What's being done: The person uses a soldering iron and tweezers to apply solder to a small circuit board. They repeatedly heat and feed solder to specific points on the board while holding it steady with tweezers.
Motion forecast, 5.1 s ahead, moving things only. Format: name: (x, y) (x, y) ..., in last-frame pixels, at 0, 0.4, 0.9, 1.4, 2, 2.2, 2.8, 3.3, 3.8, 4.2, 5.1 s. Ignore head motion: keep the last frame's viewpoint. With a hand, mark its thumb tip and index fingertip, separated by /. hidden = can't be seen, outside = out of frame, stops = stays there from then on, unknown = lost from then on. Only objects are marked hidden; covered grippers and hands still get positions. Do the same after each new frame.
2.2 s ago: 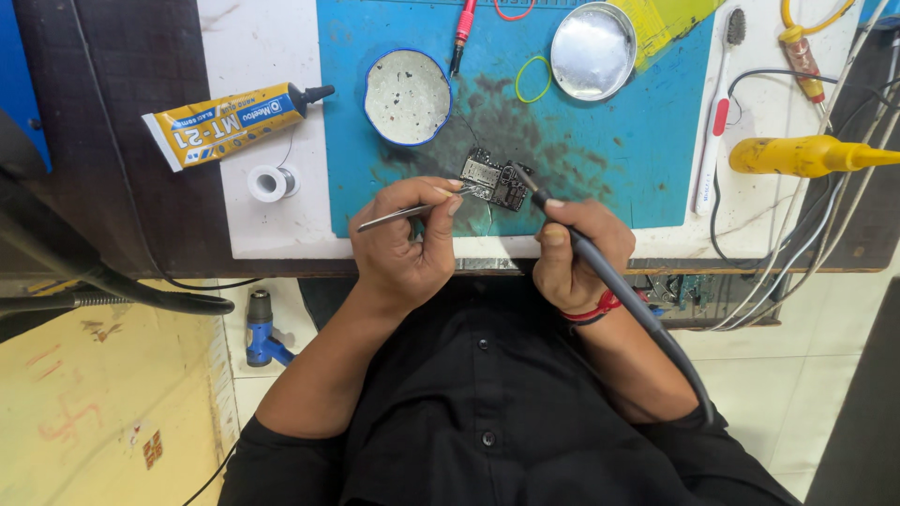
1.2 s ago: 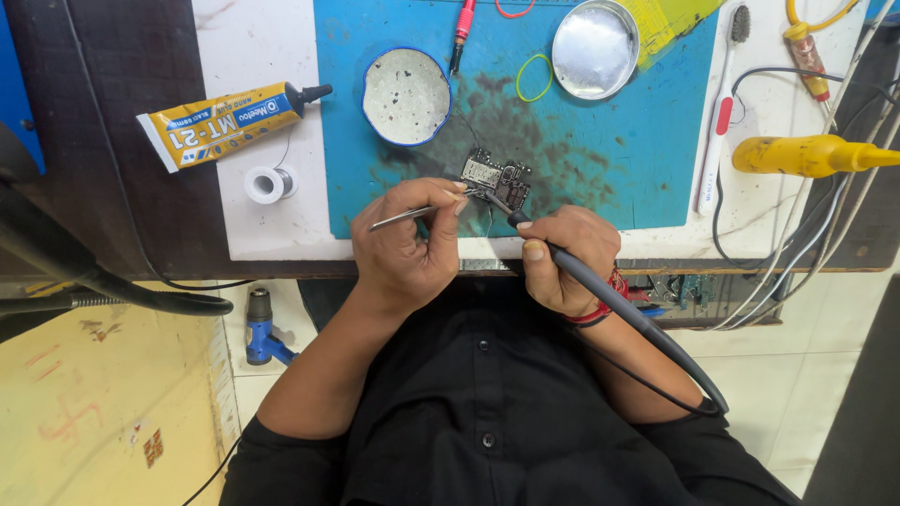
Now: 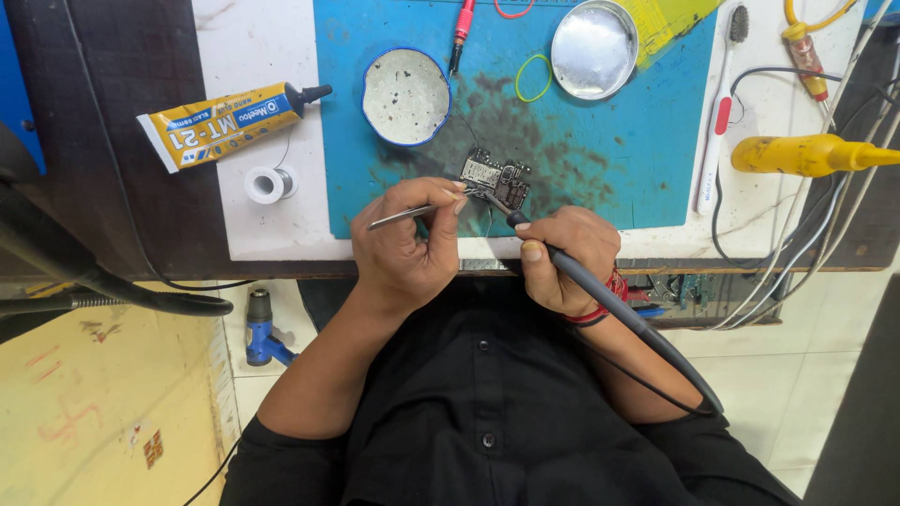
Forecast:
soldering iron with gray handle: (565, 263) (564, 263) (565, 263) (565, 264) (568, 263) (568, 263) (565, 264) (568, 263) (571, 263) (565, 264) (583, 253)
right hand: (523, 236)/(529, 230) (524, 236)/(527, 231) (525, 235)/(529, 230) (524, 238)/(529, 232) (525, 235)/(532, 229) (527, 236)/(531, 230) (525, 237)/(529, 231) (529, 237)/(533, 230) (533, 233)/(536, 229) (526, 238)/(532, 231) (548, 229)/(543, 220)

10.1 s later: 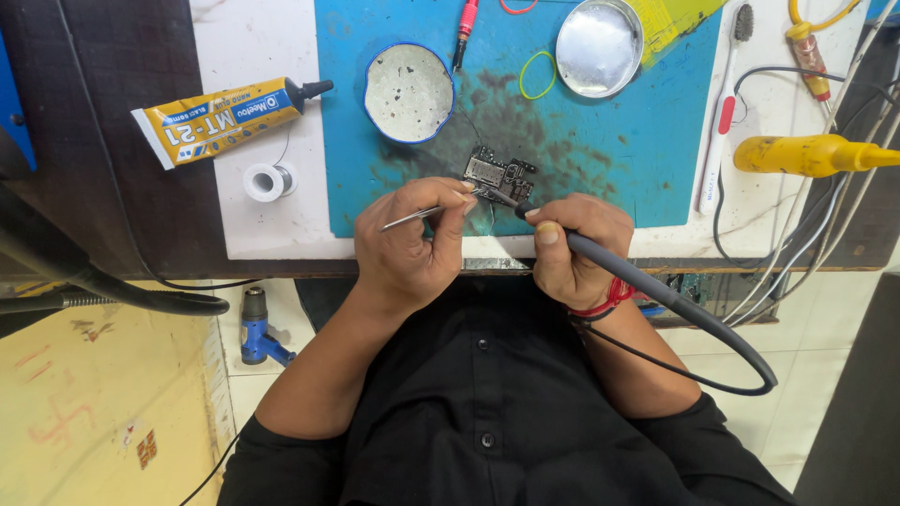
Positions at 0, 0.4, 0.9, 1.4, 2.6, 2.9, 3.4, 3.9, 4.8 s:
soldering iron with gray handle: (581, 245) (579, 244) (578, 246) (579, 247) (572, 224) (585, 237) (574, 257) stops
metal tweezers: (429, 211) (427, 211) (427, 210) (425, 208) (403, 203) (413, 203) (419, 206) stops
left hand: (471, 196)/(451, 195) (471, 196)/(451, 195) (470, 196)/(450, 195) (467, 195)/(447, 195) (449, 190)/(429, 184) (454, 192)/(436, 187) (461, 193)/(442, 192) stops
right hand: (543, 216)/(541, 217) (541, 217)/(540, 218) (538, 219)/(539, 218) (538, 222)/(537, 220) (544, 202)/(588, 160) (555, 213)/(559, 199) (534, 226)/(539, 225) stops

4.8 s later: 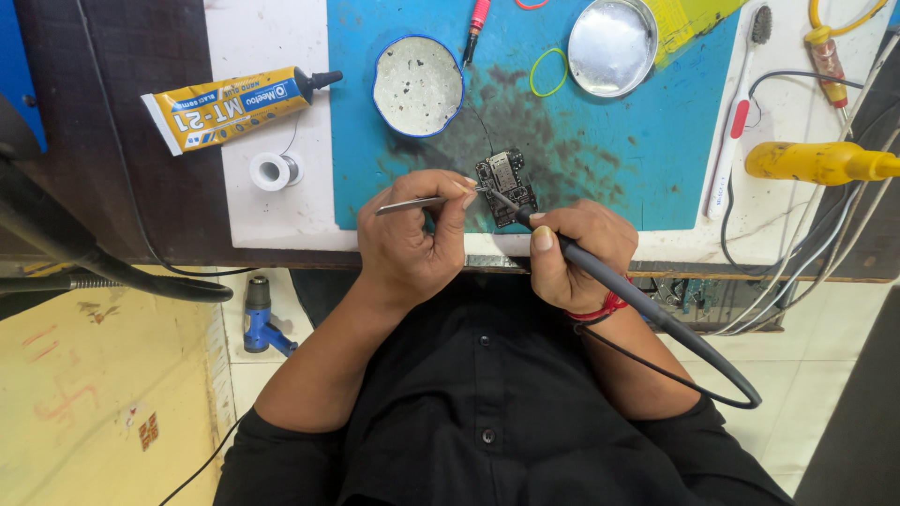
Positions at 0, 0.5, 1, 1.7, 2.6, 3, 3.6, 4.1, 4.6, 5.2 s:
soldering iron with gray handle: (578, 254) (597, 237) (594, 239) (594, 240) (593, 240) (594, 240) (578, 228) (538, 210) (538, 213) (612, 224)
metal tweezers: (427, 201) (429, 200) (429, 200) (429, 201) (430, 201) (430, 201) (427, 199) (406, 201) (405, 204) (433, 205)
left hand: (470, 187)/(451, 188) (470, 187)/(452, 185) (470, 188)/(452, 186) (471, 188)/(453, 187) (472, 187)/(453, 185) (472, 187)/(454, 186) (469, 188)/(450, 185) (450, 187)/(430, 182) (450, 190)/(427, 182) (476, 193)/(458, 189)
right hand: (541, 221)/(544, 220) (562, 208)/(559, 210) (558, 209)/(557, 212) (560, 210)/(558, 213) (558, 209)/(558, 212) (558, 210)/(558, 214) (547, 204)/(563, 171) (484, 209)/(530, 142) (486, 207)/(529, 149) (582, 200)/(582, 193)

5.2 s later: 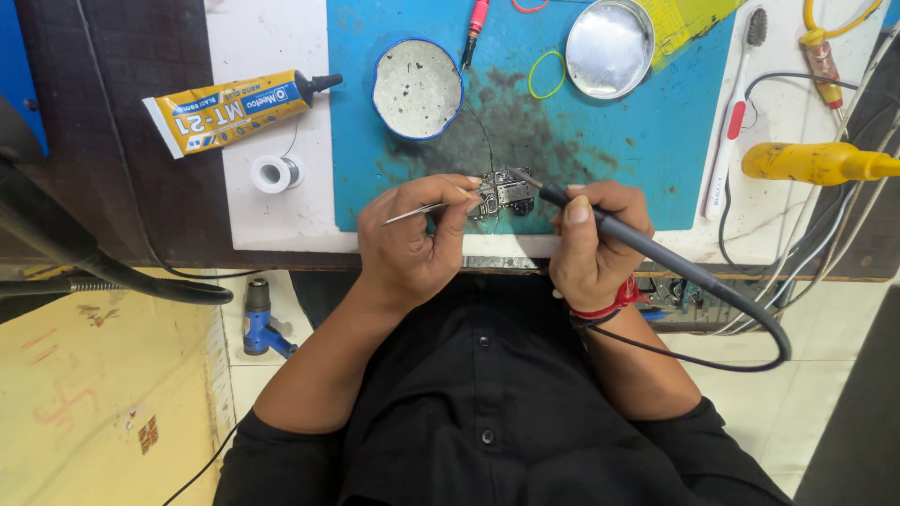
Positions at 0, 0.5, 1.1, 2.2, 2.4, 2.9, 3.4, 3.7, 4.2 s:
soldering iron with gray handle: (610, 225) (607, 226) (604, 226) (608, 232) (597, 241) stops
right hand: (579, 201)/(580, 194) (572, 200)/(572, 200) (568, 198)/(570, 199) (570, 205)/(575, 201) (558, 212)/(567, 211) stops

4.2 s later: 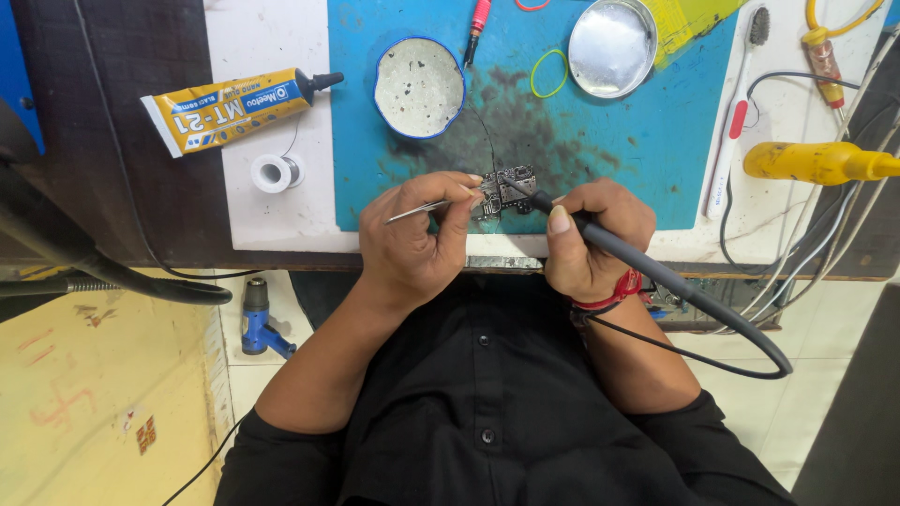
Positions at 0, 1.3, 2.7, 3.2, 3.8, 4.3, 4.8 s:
soldering iron with gray handle: (596, 235) (595, 234) (598, 217) (535, 204) (555, 206) (606, 237) (604, 236)
metal tweezers: (435, 204) (435, 205) (433, 204) (409, 199) (406, 198) (424, 172) (432, 175)
small circuit board: (503, 191) (503, 191) (503, 191) (495, 172) stops
left hand: (479, 193)/(459, 189) (479, 192)/(458, 188) (477, 192)/(457, 189) (455, 185)/(435, 177) (447, 185)/(422, 177) (467, 165)/(454, 159) (476, 169)/(463, 166)
right hand: (559, 206)/(565, 209) (558, 207)/(564, 209) (569, 188)/(580, 158) (492, 196)/(522, 137) (517, 188)/(549, 137) (572, 204)/(571, 202) (567, 207)/(573, 208)

